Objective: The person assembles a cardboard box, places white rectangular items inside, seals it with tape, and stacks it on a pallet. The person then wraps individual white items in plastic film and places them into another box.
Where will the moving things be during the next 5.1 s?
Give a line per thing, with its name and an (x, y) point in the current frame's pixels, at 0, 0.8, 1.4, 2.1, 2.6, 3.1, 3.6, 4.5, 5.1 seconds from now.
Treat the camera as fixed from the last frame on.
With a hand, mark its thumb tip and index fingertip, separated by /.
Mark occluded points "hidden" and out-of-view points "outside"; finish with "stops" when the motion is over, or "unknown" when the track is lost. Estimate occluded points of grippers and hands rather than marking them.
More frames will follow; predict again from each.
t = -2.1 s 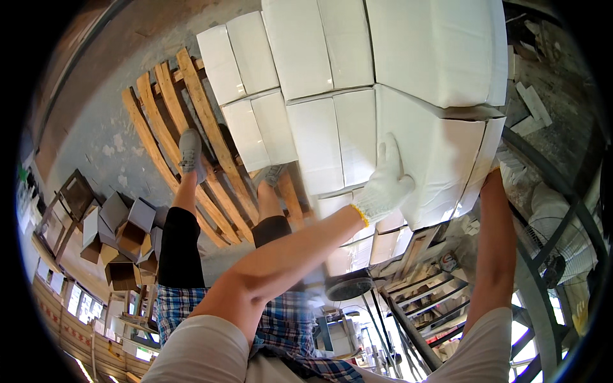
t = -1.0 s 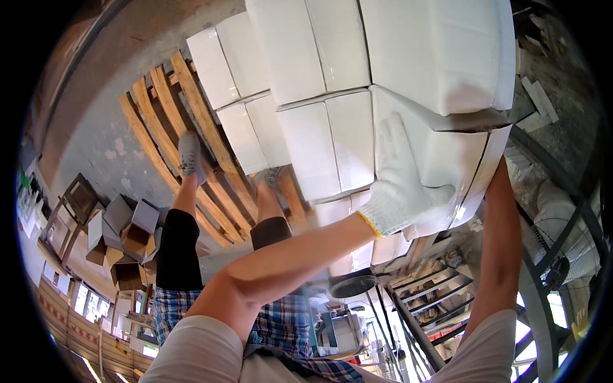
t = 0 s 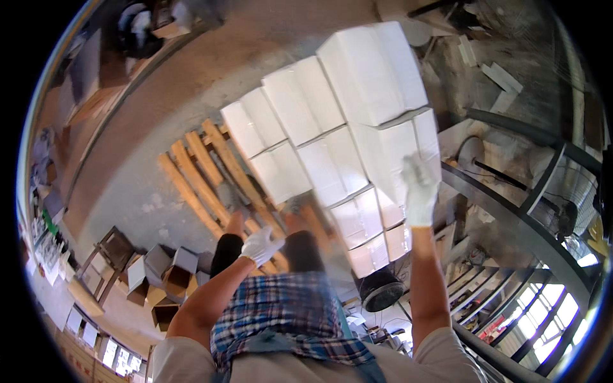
left hand: (283, 238)/(271, 229) (157, 269)/(159, 266) (89, 237)/(98, 233) (81, 213)/(86, 215) (29, 204)/(31, 199) unknown
right hand: (403, 165)/(404, 157) (256, 233)/(259, 229) (189, 109)/(194, 110) unknown

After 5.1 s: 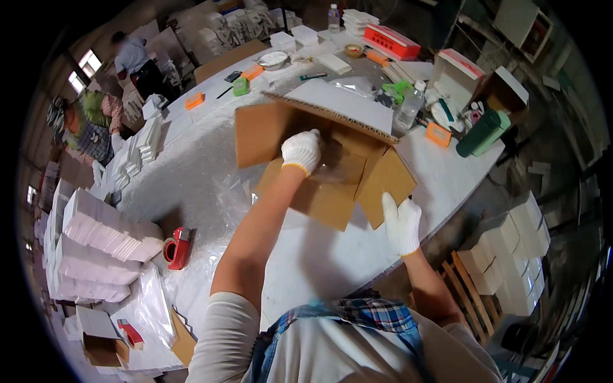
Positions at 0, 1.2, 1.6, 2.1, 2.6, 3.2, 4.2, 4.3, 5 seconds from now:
open white cardboard box with brown interior: (324, 153) (464, 180) (427, 178) (432, 199) (428, 203) stops
clear plastic film strip: (321, 165) (223, 190) (218, 198) (220, 187) (225, 210) (251, 265) (242, 297) (238, 299) (243, 307)
crumpled clear plastic film: (330, 168) (196, 180) (226, 191) stops
left hand: (318, 143)/(314, 142) (281, 187)/(256, 169) (266, 213)/(247, 200) (242, 209)/(239, 209) (253, 225)/(248, 223) (289, 295)/(287, 296) (296, 327)/(295, 324) (294, 332)/(292, 329) (218, 306)/(200, 292)
right hand: (383, 196)/(388, 206) (512, 160)/(518, 150) (451, 134)/(456, 127) (457, 185)/(465, 170) (362, 244)/(357, 216) (266, 224)/(261, 199) (266, 307)/(253, 293) (265, 307)/(253, 288) (263, 312)/(257, 298)

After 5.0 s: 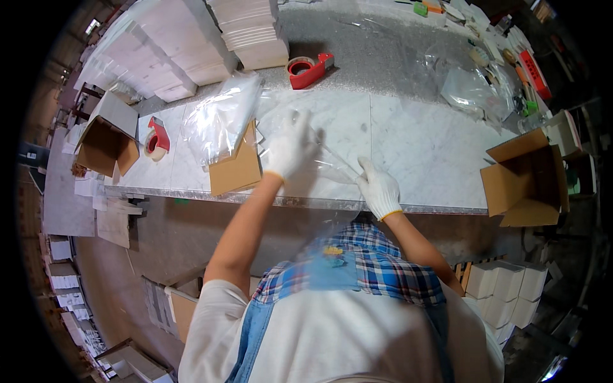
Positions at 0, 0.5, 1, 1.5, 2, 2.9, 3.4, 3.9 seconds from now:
open white cardboard box with brown interior: (529, 178) (529, 178) (529, 178) (529, 178) (529, 178) (529, 178) (529, 178) (532, 166)
clear plastic film strip: (321, 168) (327, 160) (357, 154) (359, 141) (375, 146) (376, 150) (371, 129) (376, 122)
left hand: (319, 142)/(309, 119) (305, 104)/(302, 103) (369, 92)/(369, 90) (381, 128)/(380, 123) (386, 142)/(385, 134) (396, 167)/(393, 144) (397, 173)/(397, 149) (398, 171)/(398, 152)
right hand: (359, 177)/(361, 161) (362, 179)/(362, 171) (373, 177)/(374, 173) (384, 163)/(381, 162) (373, 173)/(366, 174) (382, 225)/(383, 226) (486, 186)/(492, 180) (560, 178)/(566, 185)

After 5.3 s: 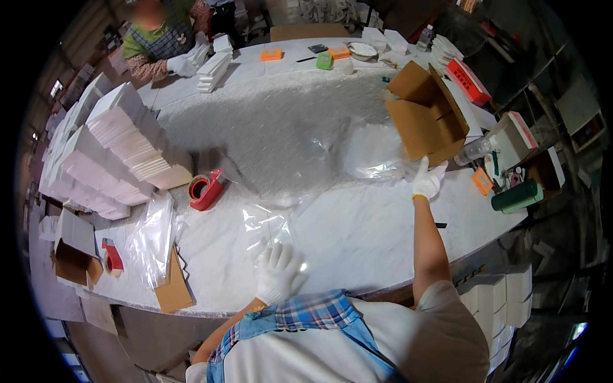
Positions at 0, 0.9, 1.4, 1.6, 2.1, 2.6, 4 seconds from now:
clear plastic film strip: (271, 235) (274, 233) (269, 236) (265, 238) (275, 236) (268, 235) (286, 246)
crumpled clear plastic film: (287, 168) (299, 158) (271, 168) (247, 163) (217, 177) (208, 184) (426, 124)
right hand: (427, 156)/(447, 161) (301, 159)/(315, 138) (282, 168)/(284, 167) (231, 195)/(242, 183) (234, 184)/(237, 185) (207, 181)/(215, 197) (437, 126)/(438, 131)

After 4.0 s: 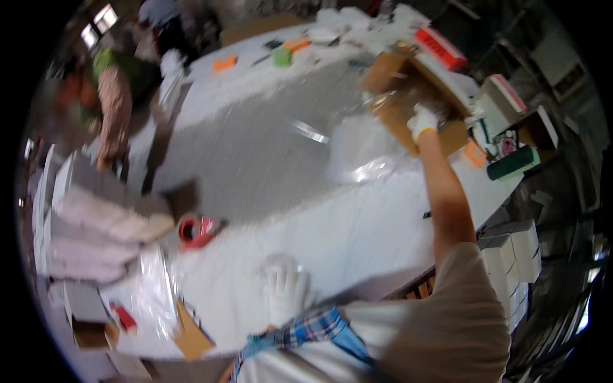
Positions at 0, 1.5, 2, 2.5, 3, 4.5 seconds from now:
clear plastic film strip: (285, 273) (285, 276) (284, 262) (294, 258) (285, 260) (277, 264)
crumpled clear plastic film: (402, 105) (386, 110) stops
white rectangular tile: hidden hidden hidden (60, 186) (66, 169) (284, 255)
left hand: (313, 294)/(302, 272) (323, 311)/(318, 294) (323, 306)/(328, 286) (228, 249)/(218, 231) (74, 204)/(69, 148) (290, 270)/(274, 244)
right hand: (414, 103)/(416, 108) (281, 215)/(280, 198) (277, 209)/(281, 200) (279, 210)/(283, 205) (280, 210)/(283, 206) (276, 210)/(278, 206)

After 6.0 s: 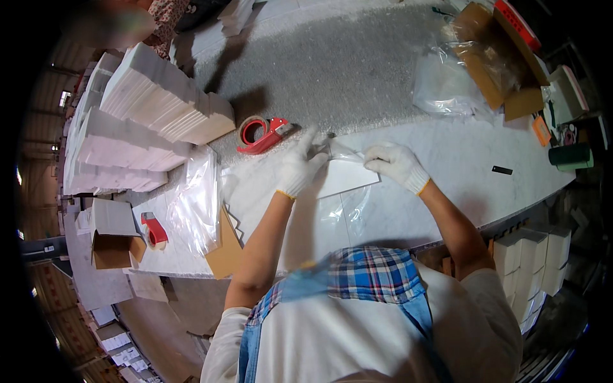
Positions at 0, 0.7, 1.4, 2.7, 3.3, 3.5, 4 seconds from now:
clear plastic film strip: (345, 191) (344, 201) (346, 209) (346, 209) (346, 209) (346, 209) (358, 224)
white rectangular tile: hidden hidden (131, 67) (351, 170) (350, 172) (345, 173) (345, 173)
left hand: (325, 159)/(313, 131) (312, 203)/(315, 194) (134, 93)/(133, 55) (354, 192)/(342, 158) (328, 184)/(319, 162) (305, 204)/(303, 190) (321, 219)/(327, 200)
right hand: (371, 166)/(369, 162) (377, 195)/(374, 188) (381, 200)/(373, 189) (385, 212)/(379, 195) (391, 228)/(400, 217) (397, 259)/(407, 247) (373, 272)/(368, 271)

